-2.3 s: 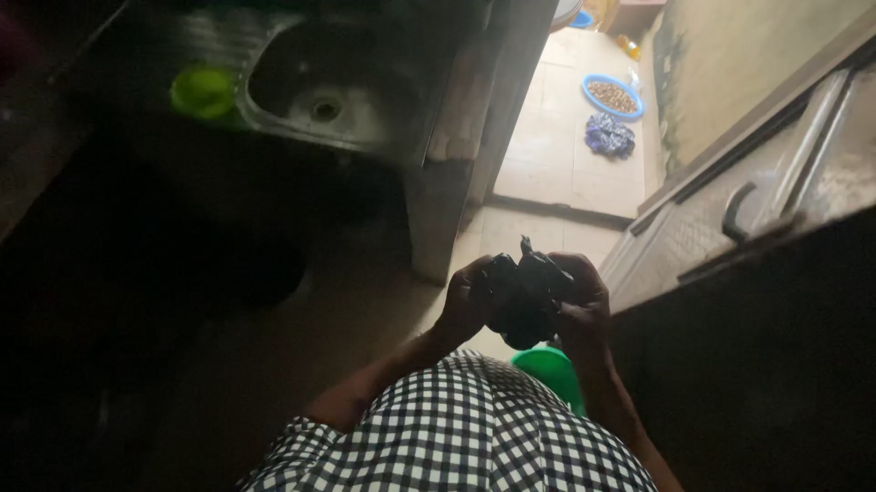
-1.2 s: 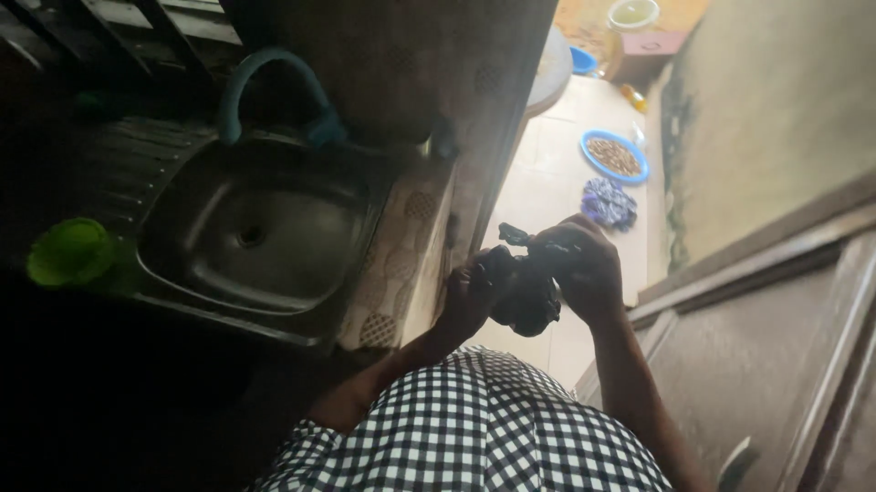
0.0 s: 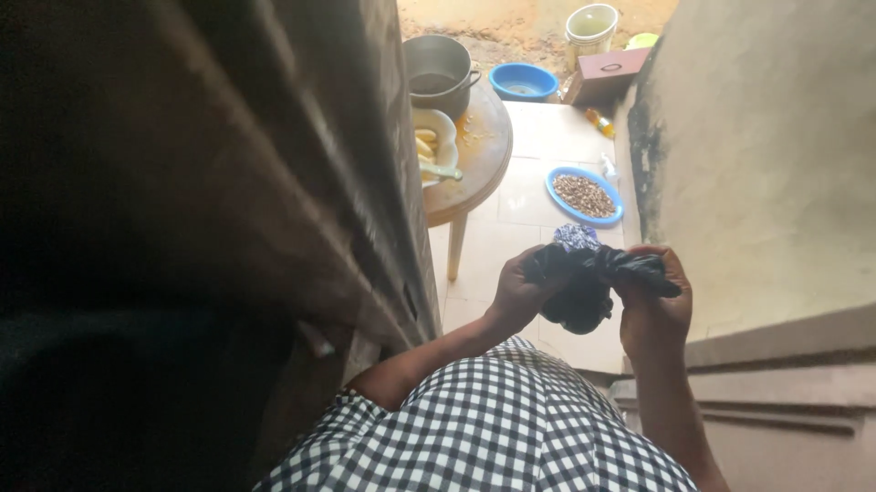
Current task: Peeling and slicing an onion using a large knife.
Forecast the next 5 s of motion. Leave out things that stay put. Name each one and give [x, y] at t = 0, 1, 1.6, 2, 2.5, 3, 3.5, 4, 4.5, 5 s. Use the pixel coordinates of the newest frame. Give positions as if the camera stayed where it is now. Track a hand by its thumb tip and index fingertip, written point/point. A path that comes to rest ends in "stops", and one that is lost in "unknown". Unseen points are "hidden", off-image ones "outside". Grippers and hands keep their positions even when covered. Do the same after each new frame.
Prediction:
black plastic bag: [580, 284] [553, 96] [510, 76] [479, 72] [458, 74] [445, 65] [449, 70] [446, 81] [447, 80] [450, 70]
left hand: [568, 273]/[570, 255] [542, 110]/[535, 101] [505, 86]/[495, 84] [476, 77]/[468, 80] [451, 89]/[444, 91] [453, 77]/[446, 79] [453, 82]/[448, 83] [450, 72]/[446, 89] [448, 77]/[446, 89] [436, 76]/[436, 86]
right hand: [620, 269]/[634, 251] [582, 59]/[577, 62] [517, 50]/[516, 47] [489, 59]/[484, 51] [460, 56]/[458, 54] [457, 50]/[446, 52] [456, 53]/[439, 50] [455, 84]/[449, 82] [457, 75]/[446, 73] [455, 43]/[451, 42]

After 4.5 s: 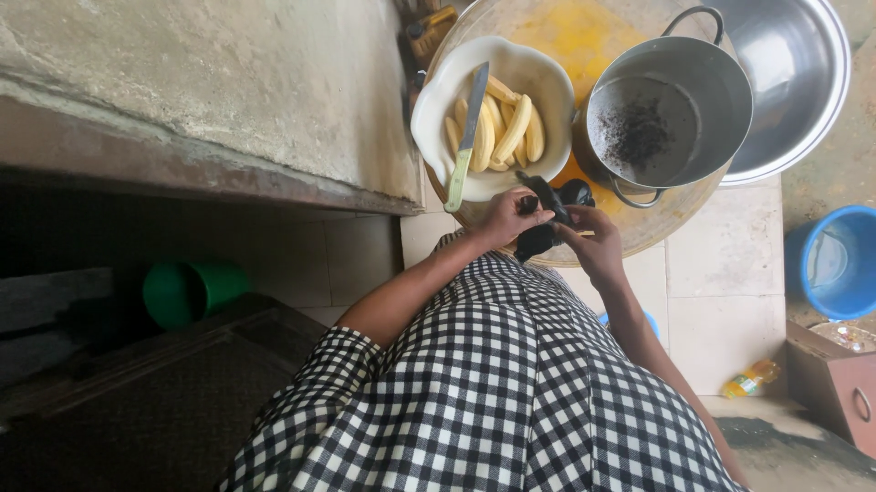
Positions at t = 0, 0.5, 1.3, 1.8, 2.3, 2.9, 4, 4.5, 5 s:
black plastic bag: [549, 215] [561, 217] [560, 214] [565, 211] [563, 216] [556, 210] [564, 200] [574, 225] [569, 224]
left hand: [550, 216]/[536, 215] [533, 198]/[522, 199] [535, 238]/[539, 223] [551, 219]/[552, 211] [511, 160]/[514, 162] [535, 160]/[536, 170] [552, 175]/[537, 179] [562, 200]/[564, 165] [524, 251]/[521, 232]
right hand: [557, 229]/[565, 211] [622, 219]/[623, 211] [615, 229]/[623, 208] [579, 223]/[577, 218] [616, 259]/[615, 260] [571, 222]/[566, 214] [555, 227]/[553, 211] [557, 276]/[589, 262] [583, 247]/[585, 237]

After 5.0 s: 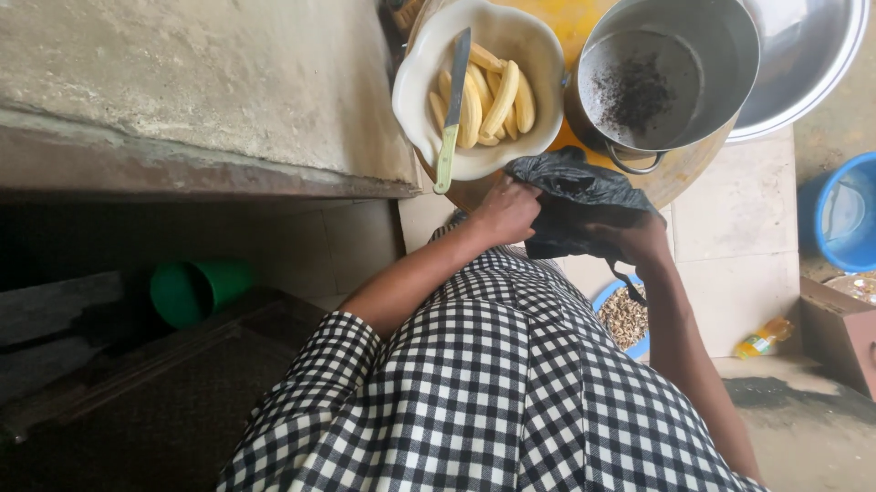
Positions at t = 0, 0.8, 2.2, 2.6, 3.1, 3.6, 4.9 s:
black plastic bag: [578, 204] [577, 203] [579, 204] [562, 225] [564, 216] [592, 216] [620, 195]
dark purple onion: hidden hidden hidden [582, 214] [625, 228] [687, 262] [708, 197]
small reddish onion: hidden hidden hidden [588, 242] [602, 252] [671, 287] hidden
left hand: [530, 233]/[527, 213] [519, 227]/[523, 215] [524, 231]/[531, 213] [529, 232]/[534, 211] [526, 228]/[527, 212] [534, 228]/[534, 213] [607, 158]/[606, 158]
right hand: [592, 228]/[595, 217] [563, 235]/[571, 234] [582, 219]/[582, 204] [607, 208]/[574, 215] [663, 235]/[617, 215] [734, 265]/[663, 250] [745, 192]/[700, 183]

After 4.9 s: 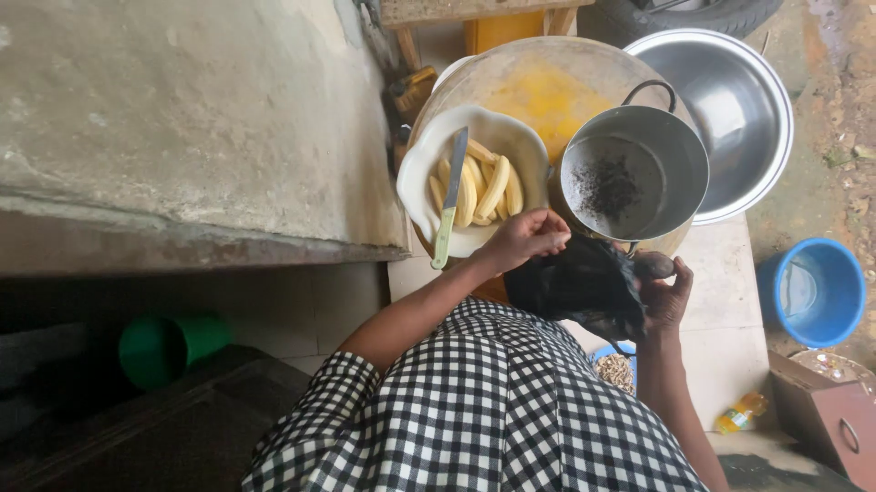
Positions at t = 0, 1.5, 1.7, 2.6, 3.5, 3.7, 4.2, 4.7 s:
black plastic bag: [575, 283] [575, 283] [590, 242] [585, 224] [579, 228] [579, 227] [579, 228] [572, 235]
metal pot with two handles: [632, 175] [610, 89] [620, 76] stops
dark purple onion: [653, 265] [645, 195] [640, 191] [614, 170] stops
small reddish onion: hidden hidden hidden [631, 188] [632, 180] [626, 179] [642, 176] [649, 179]
left hand: [565, 235]/[564, 234] [593, 163]/[563, 163] [599, 205]/[567, 181] [578, 246]/[574, 205] [551, 251]/[567, 233] [552, 252]/[567, 232] [551, 249]/[562, 232] [536, 261]/[524, 239]
right hand: [682, 260]/[646, 252] [654, 176]/[634, 190] [603, 192]/[620, 198] [617, 193]/[639, 176] [618, 188]/[636, 175] [612, 193]/[639, 177] [651, 198]/[662, 173] [583, 248]/[581, 212]

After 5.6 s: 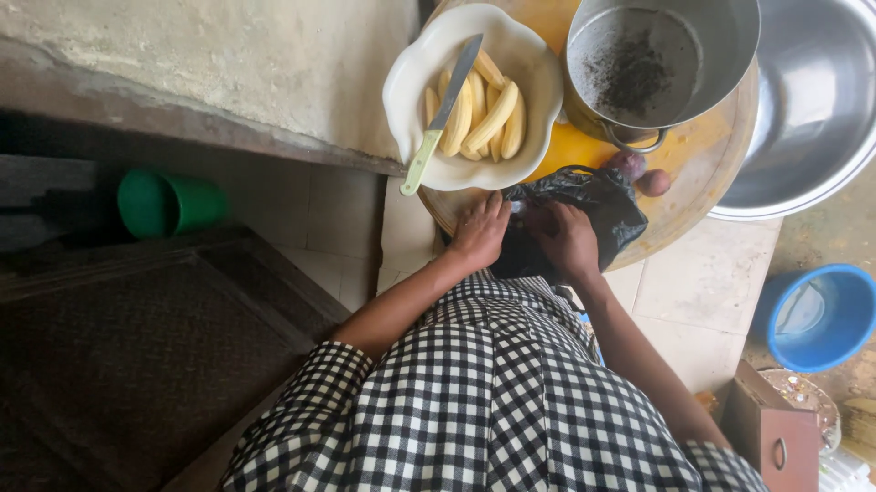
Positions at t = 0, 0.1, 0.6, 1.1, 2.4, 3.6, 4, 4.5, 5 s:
black plastic bag: [568, 221] [569, 221] [556, 221] [552, 219] [546, 225] [548, 223] [563, 195] [555, 228] [500, 202]
small purple onion: hidden [549, 219] [636, 209] [624, 184] stops
dark purple onion: hidden hidden hidden hidden [603, 214] [655, 200] stops
left hand: [493, 236]/[505, 203] [492, 237]/[506, 206] [487, 236]/[515, 202] [489, 234]/[516, 207] [490, 231]/[505, 205] [492, 228]/[507, 199] [530, 237]/[535, 213] [539, 245]/[536, 230] [508, 247]/[482, 192]
right hand: [539, 231]/[545, 205] [542, 237]/[560, 210] [629, 209]/[638, 210] [618, 213]/[640, 205] [583, 225]/[620, 211] [566, 248]/[570, 242] [525, 238]/[530, 219] [526, 249]/[522, 220] [519, 205]/[508, 179]

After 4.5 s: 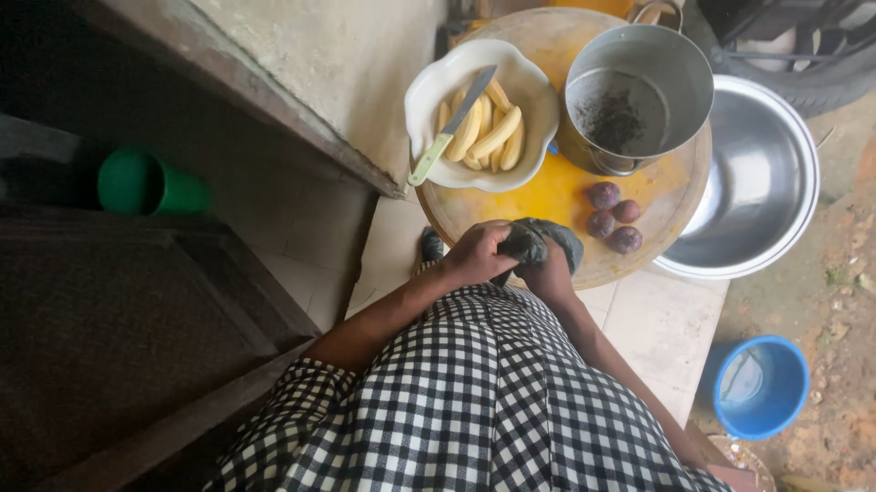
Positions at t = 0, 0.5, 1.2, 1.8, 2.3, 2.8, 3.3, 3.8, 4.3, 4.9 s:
black plastic bag: [538, 245] [496, 209] [383, 175] [276, 184] [217, 170] [168, 81] [169, 31] outside outside outside
left hand: [523, 257]/[522, 243] [499, 247]/[484, 193] [367, 207]/[355, 171] [269, 212]/[249, 176] [201, 174]/[176, 150] [161, 116]/[65, 68] [173, 70]/[102, 14] outside outside outside
right hand: [509, 263]/[510, 235] [510, 218]/[504, 193] [394, 188]/[384, 153] [274, 190]/[279, 129] [236, 206]/[229, 170] [216, 102]/[206, 90] [175, 55]/[180, 38] outside outside [166, 2]/[198, 0]

